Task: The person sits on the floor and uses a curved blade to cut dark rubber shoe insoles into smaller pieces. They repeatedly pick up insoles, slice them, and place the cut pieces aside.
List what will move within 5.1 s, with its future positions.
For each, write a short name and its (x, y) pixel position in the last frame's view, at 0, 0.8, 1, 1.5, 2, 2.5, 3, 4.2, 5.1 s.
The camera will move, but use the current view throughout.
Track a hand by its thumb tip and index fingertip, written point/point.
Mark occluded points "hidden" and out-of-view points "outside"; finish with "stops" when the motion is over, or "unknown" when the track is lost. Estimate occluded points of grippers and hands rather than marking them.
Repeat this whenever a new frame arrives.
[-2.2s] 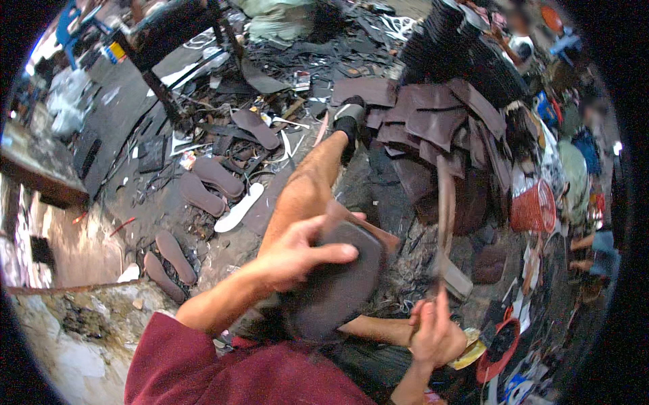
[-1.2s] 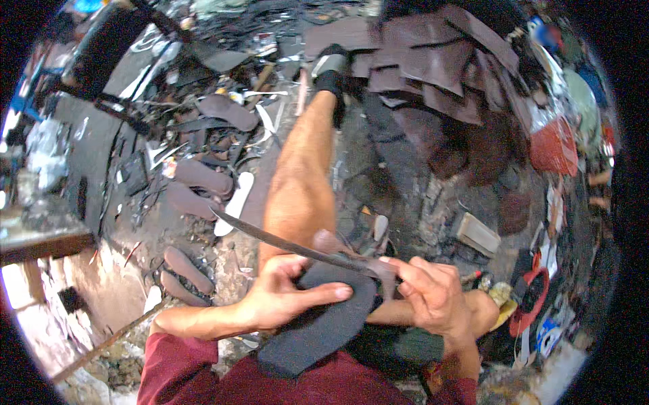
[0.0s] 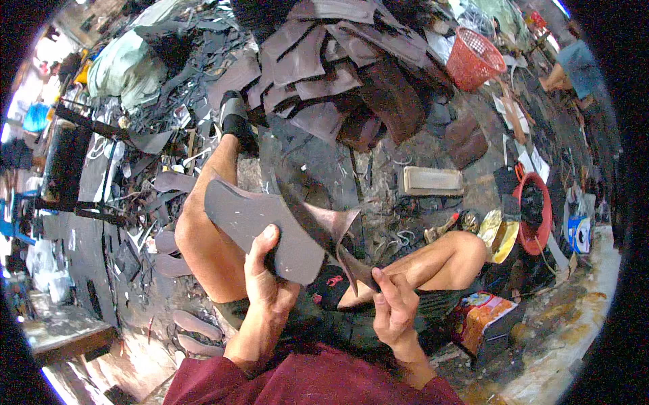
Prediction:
long curved knife: (330, 243) (242, 218) (222, 227) (299, 280) (276, 180) (343, 256) (308, 276) (395, 137) (321, 47)
dark rubber insole with brown backing: (266, 228) (272, 265) (269, 292) (244, 307) (238, 294) (232, 220) (236, 239) (164, 215) (172, 204)
left hand: (269, 230)/(276, 215) (294, 301)/(290, 270) (265, 340)/(272, 273) (238, 265)/(253, 256) (258, 271)/(263, 257) (254, 221)/(262, 209) (261, 259)/(266, 240) (179, 208)/(170, 226) (211, 244)/(198, 230)
right hand: (376, 293)/(374, 269) (305, 256)/(289, 232) (291, 266)/(276, 240) (336, 308)/(330, 288) (320, 230)/(315, 206) (380, 294)/(377, 274) (368, 304)/(361, 289) (388, 175)/(394, 170) (306, 80)/(331, 79)

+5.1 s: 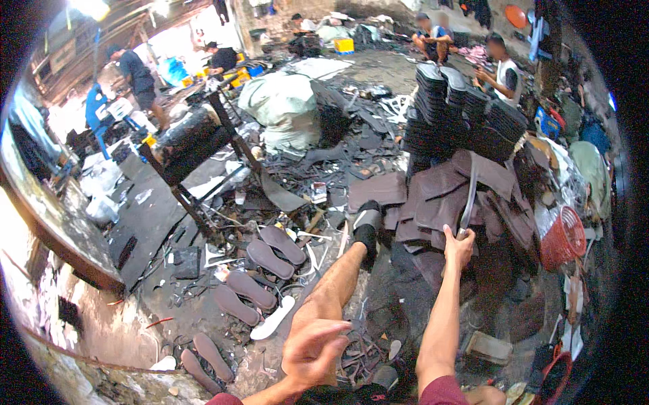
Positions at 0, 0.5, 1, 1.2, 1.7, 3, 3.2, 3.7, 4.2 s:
long curved knife: (469, 202) (530, 320) (504, 344) (464, 351) hidden hidden (339, 354) (343, 369) (356, 359)
dark rubber insole with brown backing: (448, 215) (461, 307) (429, 380) (426, 361) (374, 313) (363, 372) (329, 396) (332, 394) (352, 403)
dark rubber insole with brown backing: (427, 215) (416, 304) (426, 359) (438, 349) (415, 297) (414, 367) (385, 398) outside (443, 379)
left hand: (340, 339)/(340, 325) (387, 341)/(402, 301) (414, 356)/(420, 349) (420, 389)/(417, 364) (380, 325)/(374, 312) (350, 359)/(346, 335) (334, 353)/(343, 349) (344, 372)/(346, 367) (329, 371)/(347, 373)
right hand: (447, 227)/(464, 234) (479, 337)/(482, 332) (466, 377)/(471, 369) (441, 372)/(439, 368) outside (394, 384)/(401, 370) outside outside/(396, 389) (414, 382)/(405, 364)

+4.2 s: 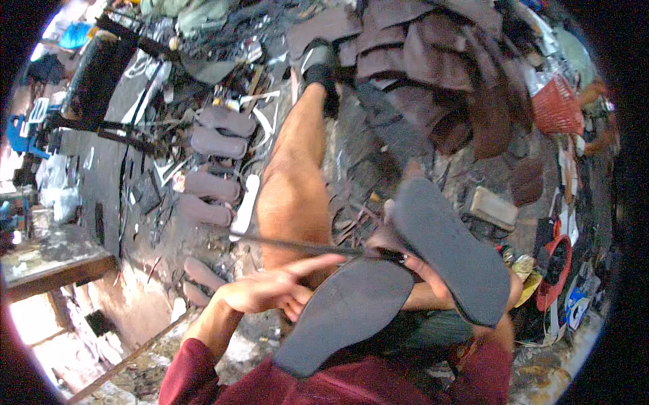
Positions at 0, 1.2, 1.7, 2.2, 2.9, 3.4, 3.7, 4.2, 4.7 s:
long curved knife: (330, 250) (359, 222) (343, 234) (329, 267) (318, 275) (401, 261) (394, 273) (386, 275) (373, 260)
dark rubber insole with brown backing: (345, 314) (343, 258) (338, 262) (322, 323) (322, 326) (329, 203) (351, 218) (340, 216) (337, 232)
dark rubber insole with brown backing: (448, 251) (390, 201) stops
left hand: (297, 283)/(327, 267) (359, 265)/(349, 247) (361, 279)/(345, 256) (294, 247)/(304, 226) (342, 304)/(337, 287) (362, 219)/(361, 205) (370, 240)/(372, 230) (350, 232)/(363, 227) (356, 264)/(358, 253)
right hand: (417, 270)/(398, 247) (406, 277)/(402, 253) (387, 280)/(386, 256) (371, 306)/(373, 284) (390, 287)/(373, 266) (425, 316)/(429, 298) (416, 317)/(423, 302) (407, 315)/(413, 300) (417, 312)/(424, 292)

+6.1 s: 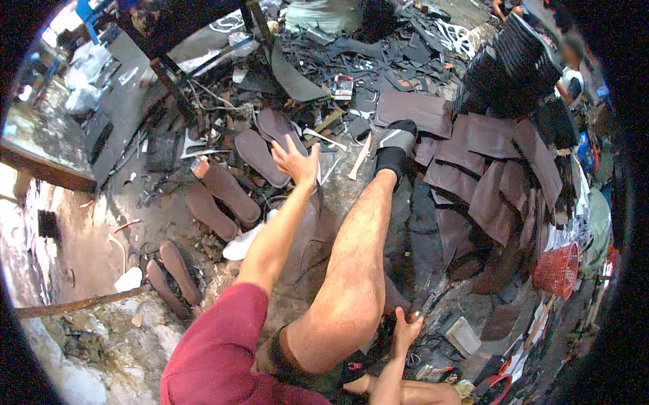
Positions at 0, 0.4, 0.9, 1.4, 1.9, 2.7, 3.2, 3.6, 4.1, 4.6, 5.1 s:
long curved knife: hidden (479, 360) (384, 396) (355, 358) (332, 338) (398, 379) (377, 352) (359, 306) (399, 330) (333, 366) (324, 343)
dark rubber insole with brown backing: (393, 299) (423, 341) (328, 404) (341, 394) (341, 391) (411, 350) (371, 336) (358, 335) (367, 386) (317, 401) (329, 396)
left hand: (315, 148)/(285, 137) (350, 361)/(335, 302) (349, 353)/(358, 335) (345, 352)/(349, 338) (340, 371)/(340, 355) (411, 340)/(415, 329) (369, 362)/(362, 329) (353, 367)/(345, 330) (366, 356)/(371, 328) (335, 348)/(341, 343) (342, 375)/(344, 364)
right hand: (399, 308)/(414, 316) (442, 368)/(444, 364) outside/(387, 395) (367, 392)/(375, 382) (385, 368)/(382, 347) outside (382, 392)/(396, 379) (374, 354)/(383, 339) outside/(379, 377) (346, 395)/(353, 383) (380, 374)/(377, 350)

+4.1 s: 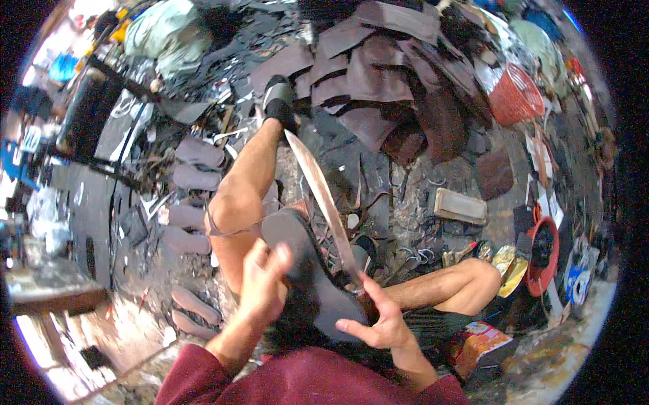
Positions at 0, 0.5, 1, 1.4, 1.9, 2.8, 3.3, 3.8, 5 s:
long curved knife: (333, 221) (325, 296) (261, 259) (442, 215) (371, 276) (329, 275) (387, 227) (429, 185) (465, 215)
dark rubber insole with brown backing: (309, 275) (272, 310) (273, 303) (168, 121) (288, 215) (284, 254) (297, 263) (177, 173) (196, 176)
left hand: (287, 246)/(292, 227) (264, 255)/(279, 255) (291, 280)/(296, 273) (209, 176)/(207, 168) (317, 216)/(318, 208) (324, 302)/(319, 278) (322, 320)/(320, 292) (203, 172)/(177, 185) (356, 237)/(338, 211)
right hand: (340, 326)/(351, 275) (357, 318)/(354, 302) (335, 266)/(311, 243) (441, 259)/(434, 246) (402, 314)/(400, 298) (370, 309)/(365, 291) (314, 202)/(303, 188) (430, 224)/(427, 217) (404, 263)/(419, 257)

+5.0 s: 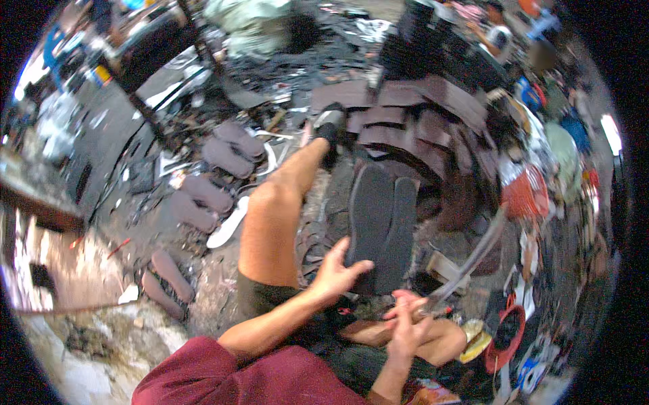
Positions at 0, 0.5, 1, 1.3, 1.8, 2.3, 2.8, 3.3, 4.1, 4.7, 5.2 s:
long curved knife: (461, 273) (460, 282) (361, 310) (361, 315) (332, 181) (322, 232) (312, 286) (294, 260) (407, 224) (354, 272) (337, 178)
dark rubber insole with brown backing: (370, 225) (353, 206) (327, 212) (325, 220) (325, 218) (326, 232) (294, 301) (299, 296) (381, 211) (330, 236) (326, 252)
dark rubber insole with brown backing: (400, 233) (400, 206) (370, 212) (367, 227) (367, 227) (384, 250) (354, 320) (408, 314) (399, 280) (393, 256) (393, 256)
left hand: (369, 265)/(360, 239) (374, 268)/(361, 239) (337, 221)/(327, 210) (333, 236)/(322, 221) (335, 235)/(325, 220) (324, 258)/(318, 234) (299, 264)/(305, 263) (303, 287)/(306, 279) (381, 236)/(379, 226) (338, 261)/(328, 244) (330, 291)/(322, 256)
right hand: (401, 299)/(413, 298) (390, 285)/(407, 290) (375, 356)/(379, 342) (362, 331)/(365, 320) (327, 262)/(334, 247) (359, 255)/(367, 239) (346, 323)/(352, 306) (354, 266)/(344, 244) (404, 297)/(405, 272) (368, 322)/(373, 302) (346, 237)/(352, 215)

